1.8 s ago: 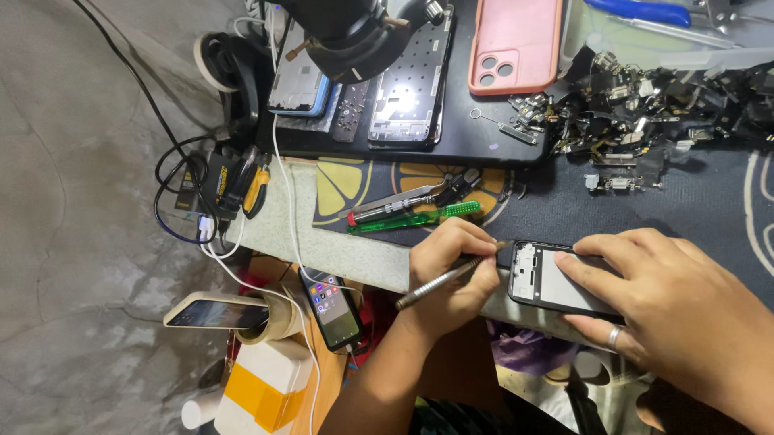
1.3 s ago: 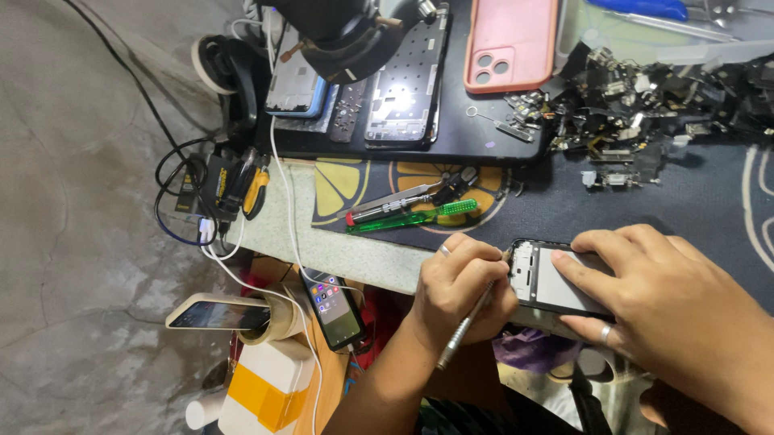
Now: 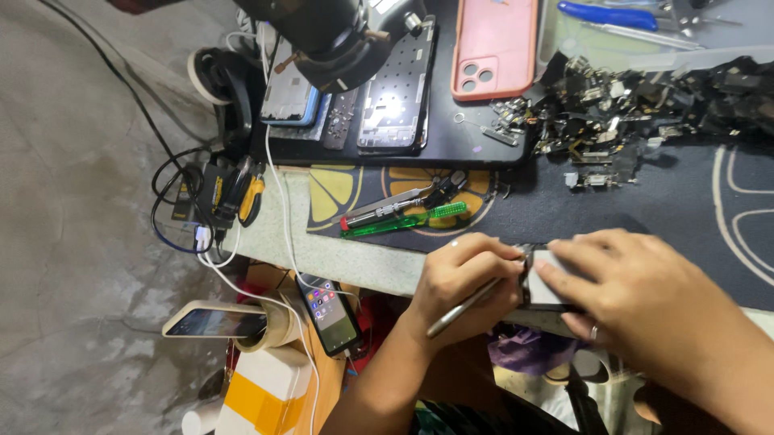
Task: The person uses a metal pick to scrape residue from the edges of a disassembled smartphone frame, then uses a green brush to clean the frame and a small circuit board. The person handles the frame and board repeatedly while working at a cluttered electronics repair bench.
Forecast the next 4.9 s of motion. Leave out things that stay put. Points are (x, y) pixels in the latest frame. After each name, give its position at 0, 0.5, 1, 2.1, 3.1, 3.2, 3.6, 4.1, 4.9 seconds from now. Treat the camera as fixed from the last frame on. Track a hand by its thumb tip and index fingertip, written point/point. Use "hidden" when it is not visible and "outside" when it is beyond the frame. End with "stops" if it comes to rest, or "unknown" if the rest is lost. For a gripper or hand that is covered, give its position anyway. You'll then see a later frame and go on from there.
black smartphone frame with yellow sticker: (559, 279) (570, 267) (569, 271) (573, 272) (576, 271) (576, 272) (568, 275) (575, 271) (592, 287)
silver metal pick: (474, 298) (444, 335) (503, 289) (508, 260) (541, 241) (528, 257) (468, 313) (562, 233) (553, 254)
left hand: (514, 283)/(514, 271) (485, 307)/(476, 300) (534, 261)/(527, 256) (555, 230)/(554, 215) (559, 231)/(556, 225) (546, 252)/(543, 245) (488, 299)/(490, 295) (567, 212)/(551, 216) (551, 226)/(561, 232)
right hand: (572, 320)/(545, 266) (598, 340)/(540, 296) (607, 337)/(552, 309) (604, 335)/(569, 320) (597, 340)/(560, 318) (597, 339)/(555, 312) (583, 334)/(556, 314) (609, 335)/(569, 320) (625, 348)/(598, 335)

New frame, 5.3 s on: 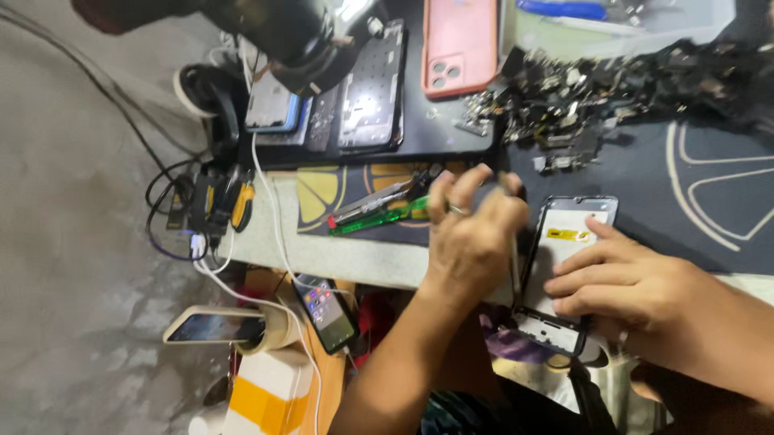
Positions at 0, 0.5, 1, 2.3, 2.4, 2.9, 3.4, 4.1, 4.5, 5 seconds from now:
black smartphone frame with yellow sticker: (562, 271) (606, 263) (601, 262) (593, 271) (590, 273) (579, 278) (588, 271) (595, 267) (605, 262) (606, 263)
silver metal pick: (513, 242) (506, 274) hidden (464, 291) (464, 291) (482, 306) stops
left hand: (514, 221)/(520, 220) (522, 282)/(514, 279) (519, 265)/(523, 262) (501, 266)/(495, 254) (501, 265)/(495, 255) (511, 271)/(507, 259) (513, 266)/(504, 253) (508, 264)/(502, 254) (507, 272)/(513, 249) (503, 276)/(512, 259)
right hand: (602, 344)/(556, 316) (624, 270)/(617, 262) (549, 293)/(607, 217) (549, 296)/(599, 234) (545, 300)/(594, 238) (541, 306)/(579, 247) (544, 294)/(595, 233) (542, 289)/(605, 230) (551, 281)/(613, 219) (553, 282)/(598, 219)

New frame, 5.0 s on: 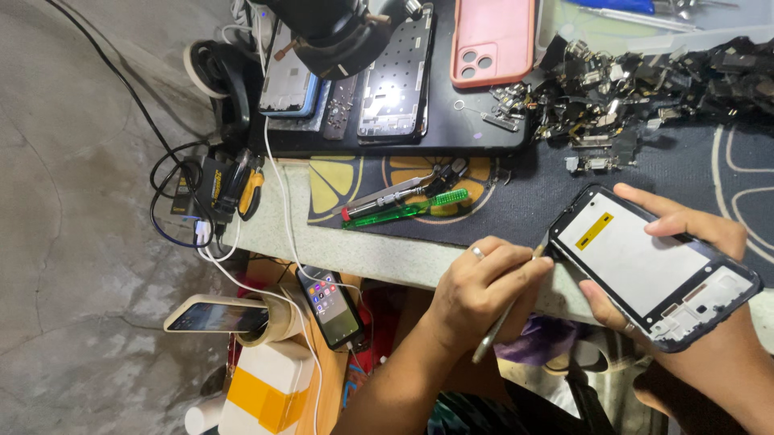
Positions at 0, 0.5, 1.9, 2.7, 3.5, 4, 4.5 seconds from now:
black smartphone frame with yellow sticker: (649, 266) (656, 263) (657, 265) (661, 265) (661, 295) (632, 296) (683, 279)
silver metal pick: (510, 302) (514, 299) (510, 305) (506, 276) (526, 241) (538, 243) (490, 224)
left hand: (535, 274)/(549, 258) (532, 280)/(551, 252) (532, 276)/(548, 258) (533, 274)/(542, 241) (557, 232)/(559, 223) (554, 235)/(559, 226) (515, 221)/(509, 214)
right hand: (587, 283)/(646, 219) (592, 279)/(669, 217) (596, 288)/(621, 213) (603, 283)/(672, 221) (605, 323)/(664, 270) (580, 328)/(631, 277) (609, 294)/(707, 246)

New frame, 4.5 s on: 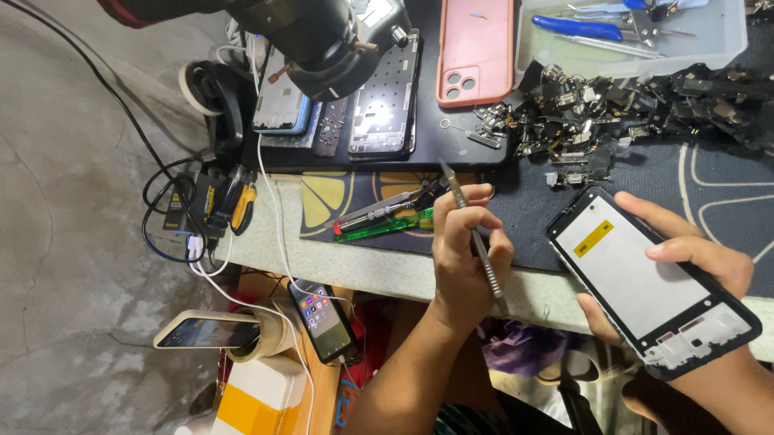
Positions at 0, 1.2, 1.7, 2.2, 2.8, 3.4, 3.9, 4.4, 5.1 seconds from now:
black smartphone frame with yellow sticker: (647, 280) (595, 302) (581, 300) (589, 286) (632, 262) (637, 272) (638, 275) (635, 272) (637, 267)
silver metal pick: (472, 232) (507, 254) (518, 256) (506, 252) (458, 244) (468, 289) (487, 295) (488, 298) (495, 309)
left hand: (495, 229)/(488, 222) (531, 239)/(525, 236) (535, 248)/(528, 243) (523, 240)/(516, 239) (494, 232)/(485, 205) (506, 265)/(505, 247) (512, 273)/(520, 260) (510, 273)/(520, 258) (518, 287)/(533, 265)
right hand: (583, 296)/(666, 249) (567, 347)/(598, 293) (559, 336)/(581, 287) (552, 316)/(590, 260) (581, 287)/(636, 224) (591, 295)/(644, 233) (587, 299)/(621, 227) (584, 296)/(632, 228) (586, 291)/(632, 221)

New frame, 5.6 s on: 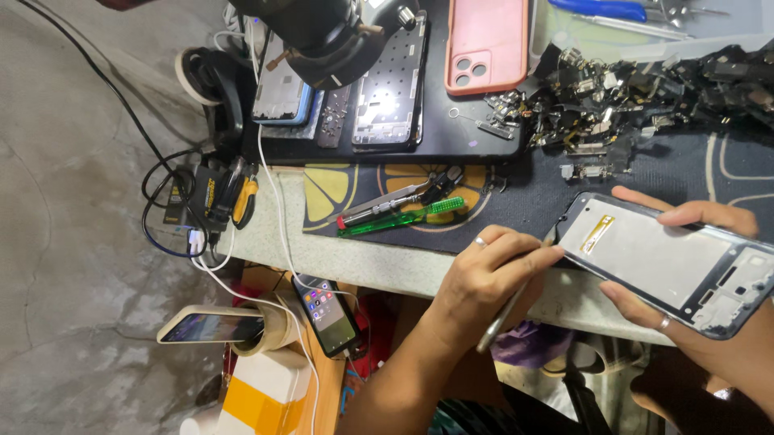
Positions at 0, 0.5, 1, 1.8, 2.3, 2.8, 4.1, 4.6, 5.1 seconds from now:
silver metal pick: (514, 296) (513, 301) (513, 292) (524, 298) (518, 298) (517, 301) (522, 312) stops
left hand: (538, 277)/(558, 250) (535, 277)/(555, 253) (543, 250)/(551, 232) (546, 268)/(555, 240) (546, 273)/(555, 245) (547, 272)/(554, 246) (549, 271)/(556, 246) (547, 273)/(558, 246) (541, 268)/(554, 241)
right hand: (607, 292)/(622, 221) (613, 298)/(621, 223) (638, 294)/(649, 213) (641, 296)/(647, 216) (639, 293)/(653, 214) (638, 297)/(649, 216) (637, 292)/(652, 212) stops

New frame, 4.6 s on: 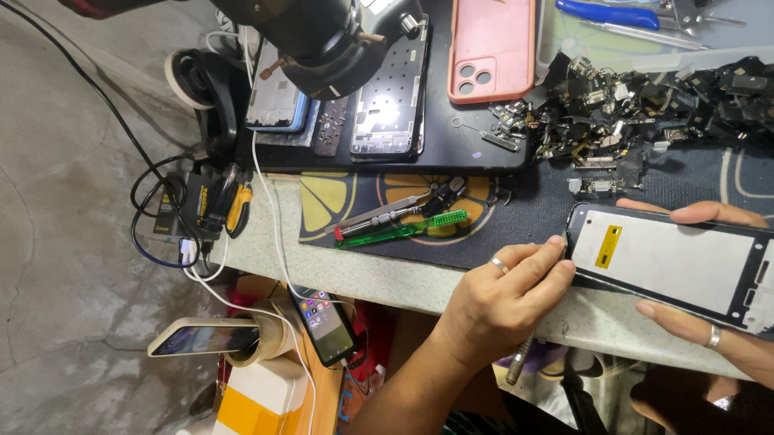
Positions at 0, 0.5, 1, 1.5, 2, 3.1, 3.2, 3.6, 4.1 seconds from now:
black smartphone frame with yellow sticker: (677, 266) (674, 265) (673, 270) (670, 272) (673, 269) (670, 278) stops
silver metal pick: (528, 337) (529, 332) (505, 295) (534, 282) (526, 277) (494, 294) (495, 298) (499, 303) (525, 329)
left hand: (552, 287)/(564, 259) (545, 282)/(560, 255) (543, 249)/(536, 235) (557, 242)/(550, 235) (546, 233)/(539, 230) (534, 257)/(527, 255) (539, 262)/(527, 258) (539, 267)/(530, 265) (551, 274)/(540, 277)
right hand: (642, 302)/(662, 219) (641, 299)/(659, 219) (638, 307)/(663, 223) (637, 313)/(652, 229) (642, 308)/(653, 226) (633, 317)/(658, 236) (626, 318)/(647, 237) (627, 321)/(656, 238) (625, 314)/(656, 231)

